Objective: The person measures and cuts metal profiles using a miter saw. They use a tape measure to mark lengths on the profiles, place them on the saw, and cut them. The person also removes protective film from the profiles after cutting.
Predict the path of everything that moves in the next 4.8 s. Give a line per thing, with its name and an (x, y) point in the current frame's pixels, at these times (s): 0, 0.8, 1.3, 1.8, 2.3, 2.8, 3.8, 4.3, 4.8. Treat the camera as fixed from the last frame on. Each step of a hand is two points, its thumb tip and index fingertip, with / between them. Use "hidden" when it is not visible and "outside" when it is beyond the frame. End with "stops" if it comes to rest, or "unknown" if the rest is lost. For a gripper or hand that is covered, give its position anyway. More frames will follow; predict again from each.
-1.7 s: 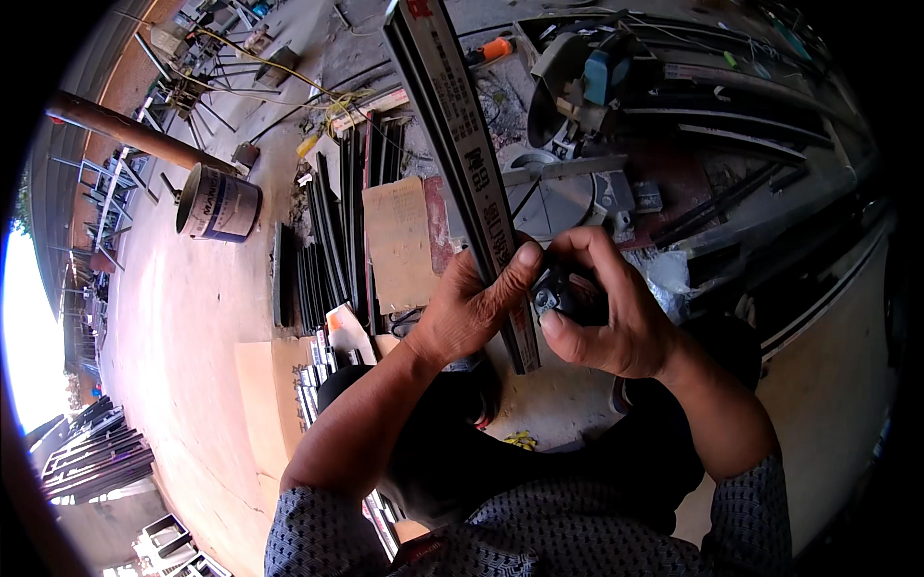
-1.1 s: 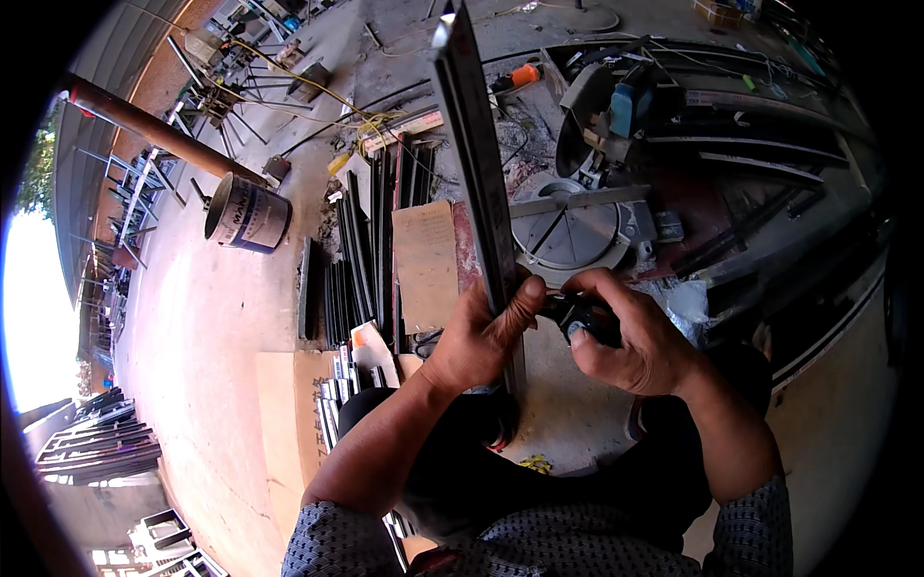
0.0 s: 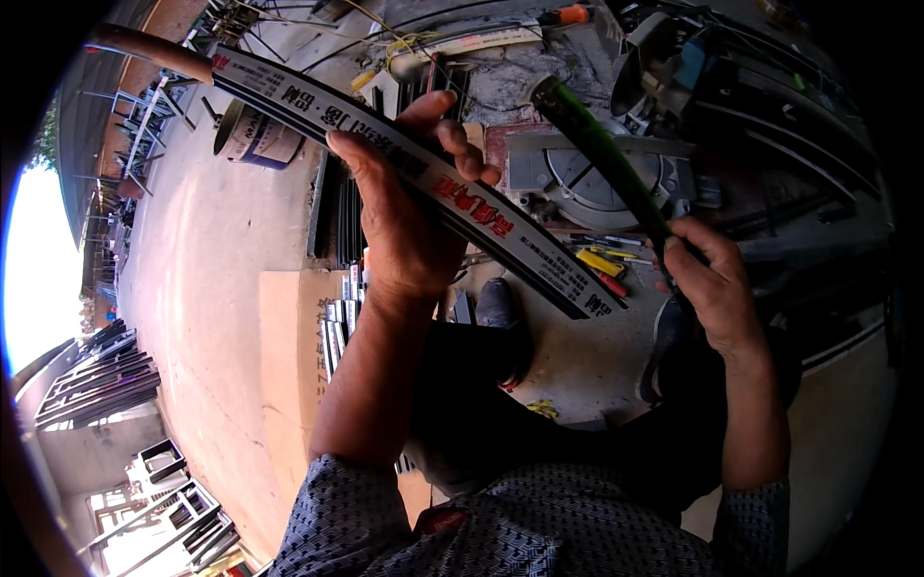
mitered metal profile with printed film: (419, 166) (437, 156) (432, 144) (402, 147) (330, 156) (417, 105) (486, 91) stops
black tape measure with green blade: (683, 260) (679, 255) (675, 255) (669, 253) (696, 250) (649, 273) (643, 281) (638, 283) (635, 287)
left hand: (318, 144)/(444, 99) (356, 141)/(489, 108) (487, 143)/(529, 152) (482, 138)/(511, 159) (331, 133)/(398, 119) (464, 165)/(511, 133) (520, 185)/(567, 165) (517, 181)/(569, 168) (515, 177)/(568, 170)
right hand: (664, 243)/(649, 246) (662, 240)/(648, 250) (652, 246)/(639, 256) (647, 249)/(640, 254) (677, 238)/(673, 239) (636, 242)/(620, 250) (632, 243)/(613, 247) (629, 244)/(610, 248) (621, 247)/(605, 252)

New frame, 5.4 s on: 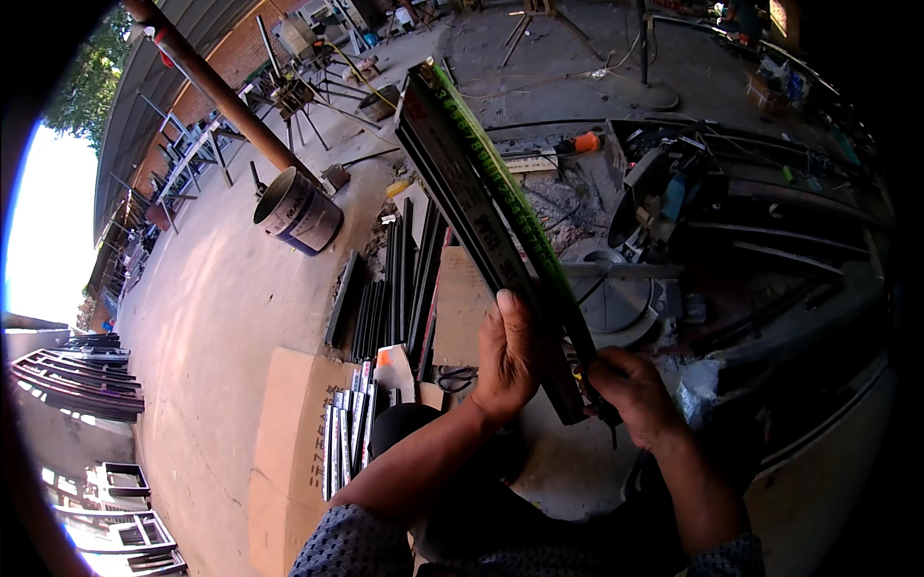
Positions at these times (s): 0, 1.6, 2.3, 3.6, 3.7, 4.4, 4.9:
mitered metal profile with printed film: (489, 239) (444, 309) (442, 307) (435, 309) (434, 309) (435, 313) (423, 302)
black tape measure with green blade: (602, 395) (622, 365) (622, 365) (623, 365) (623, 366) (621, 367) (628, 371)
left hand: (505, 297)/(551, 307) (362, 256)/(395, 228) (355, 259)/(392, 227) (352, 257)/(396, 225) (352, 256)/(395, 225) (344, 264)/(390, 230) (338, 277)/(396, 241)
right hand: (590, 364)/(575, 366) (606, 364)/(605, 359) (603, 363)/(599, 362) (608, 363)/(603, 359) (607, 363)/(603, 360) (605, 368)/(605, 369) (611, 367)/(607, 369)

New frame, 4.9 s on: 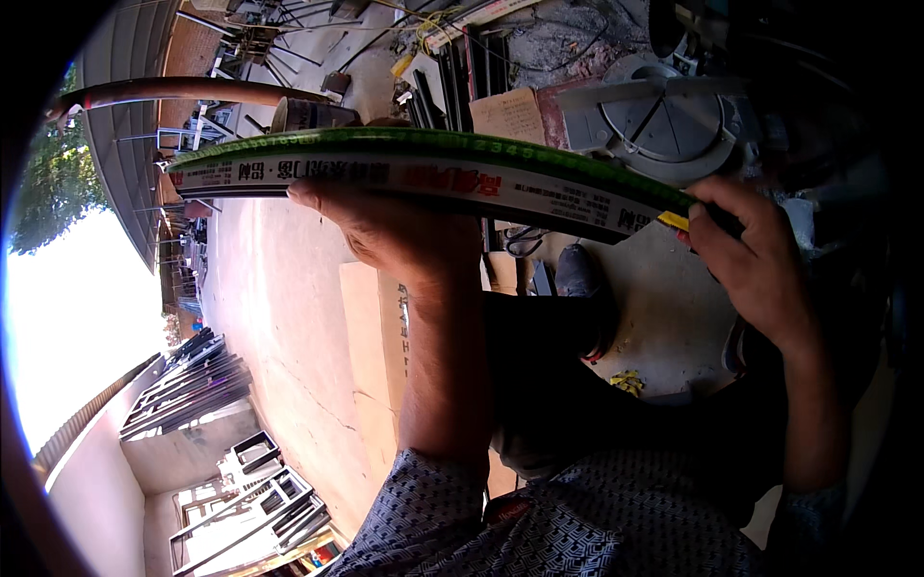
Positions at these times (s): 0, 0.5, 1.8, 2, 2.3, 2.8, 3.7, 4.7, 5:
mitered metal profile with printed film: (416, 179) (423, 172) (450, 182) (447, 183) (451, 183) (425, 180) (438, 184) (448, 186) (447, 187)
left hand: (295, 197)/(354, 122) (295, 198)/(362, 121) (303, 166)/(340, 118) (300, 168)/(337, 118) (304, 168)/(341, 117) (286, 205)/(339, 123) (284, 194)/(342, 119) (294, 175)/(345, 118) (299, 173)/(349, 114)

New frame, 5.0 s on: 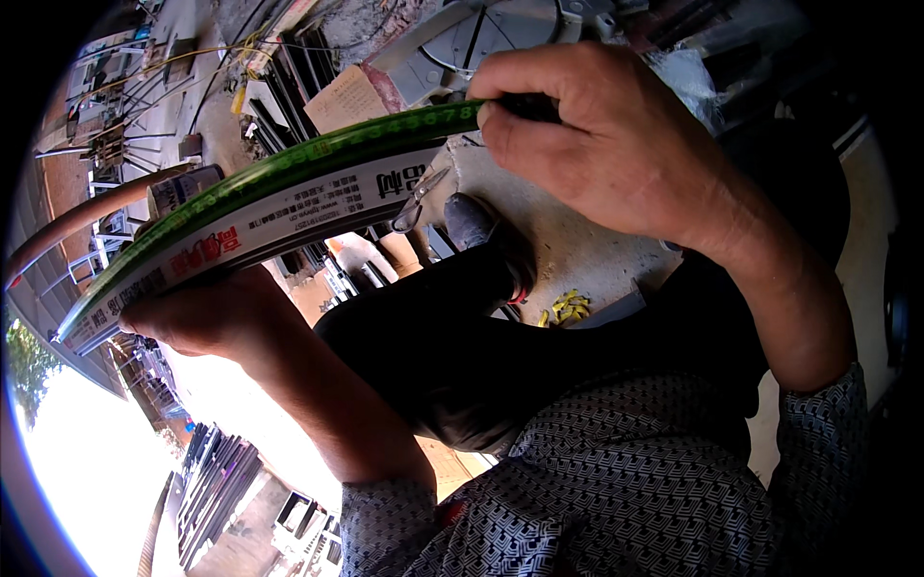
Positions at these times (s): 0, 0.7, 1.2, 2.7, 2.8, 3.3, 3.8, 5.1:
mitered metal profile with printed film: (245, 231) (242, 239) (228, 241) (253, 225) (253, 225) (257, 224) (254, 226) (266, 227)
black tape measure with green blade: (530, 107) (529, 110) (531, 96) (527, 160) (527, 160) (525, 156) (519, 162) (515, 182)
left hand: (119, 303)/(138, 221) (118, 296)/(133, 222) (140, 257)/(153, 220) (160, 259)/(176, 211) (163, 256)/(177, 210) (168, 250)/(187, 208) (165, 259)/(179, 211) (167, 240)/(185, 206)
right hand: (501, 121)/(506, 121) (492, 125)/(487, 110) (505, 117)/(516, 120) (472, 74)/(409, 96) (471, 72)/(406, 94) (467, 65)/(402, 84) (469, 65)/(403, 96) (466, 101)/(406, 130)

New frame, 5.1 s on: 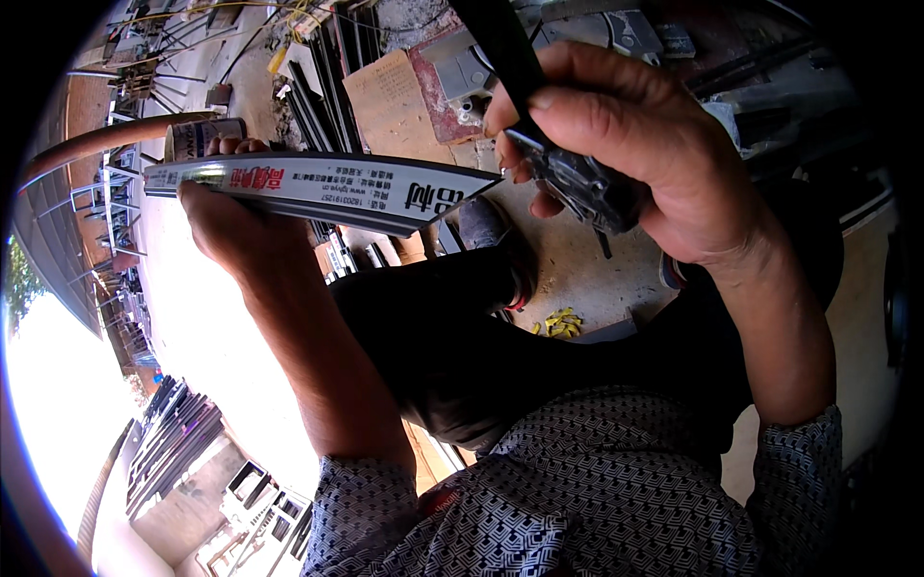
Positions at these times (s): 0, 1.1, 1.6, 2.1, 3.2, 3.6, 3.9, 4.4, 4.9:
mitered metal profile with printed film: (296, 182) (278, 189) (279, 190) (278, 194) (277, 204) (214, 185) (207, 177) (210, 154) (205, 158)
black tape measure with green blade: (580, 182) (588, 195) (585, 199) (588, 201) (585, 205) (591, 193) (580, 194) (578, 199) (579, 202)
left hand: (193, 172)/(220, 143) (174, 197)/(192, 156) (166, 203)/(187, 161) (167, 202)/(191, 164) (156, 187)/(186, 179) (198, 154)/(238, 145) (209, 151)/(240, 148) (233, 136)/(256, 129) (231, 134)/(256, 127)
right hand: (558, 104)/(493, 114) (554, 130)/(510, 145) (547, 136)/(511, 149) (547, 136)/(511, 151) (537, 147)/(523, 160) (552, 158)/(542, 171) (552, 171)/(540, 184) (547, 172)/(535, 183) (544, 173)/(535, 187)

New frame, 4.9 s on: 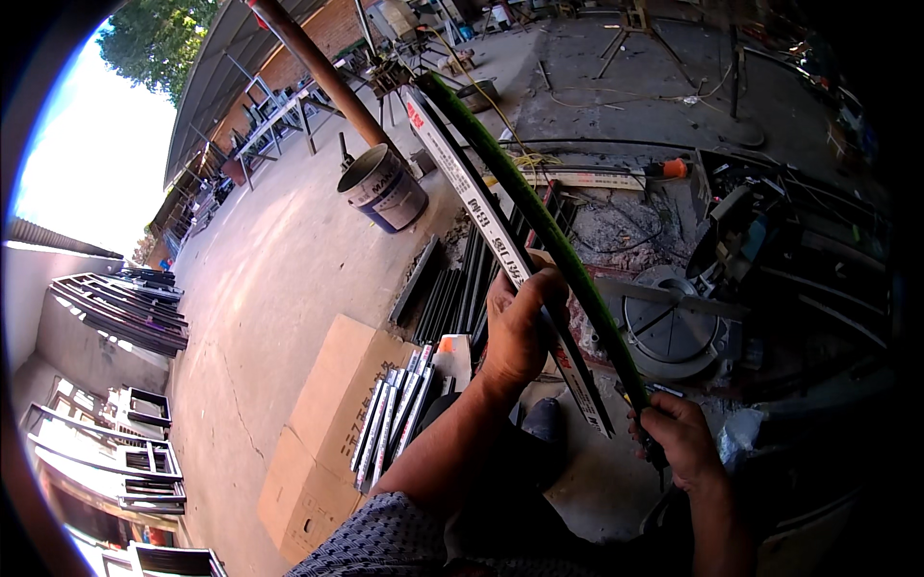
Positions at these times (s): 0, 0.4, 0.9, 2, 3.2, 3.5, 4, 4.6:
mitered metal profile with printed film: (514, 263) (513, 263) (515, 264) (524, 315) (496, 310) stops
black tape measure with green blade: (651, 436) (649, 436) (648, 439) (655, 412) stops
left hand: (545, 274)/(554, 282) (545, 271)/(556, 278) (543, 266)/(559, 278) (487, 240)/(516, 224) (445, 228)/(475, 243) (451, 232)/(475, 249) (448, 230)/(475, 247) (453, 234)/(478, 255)

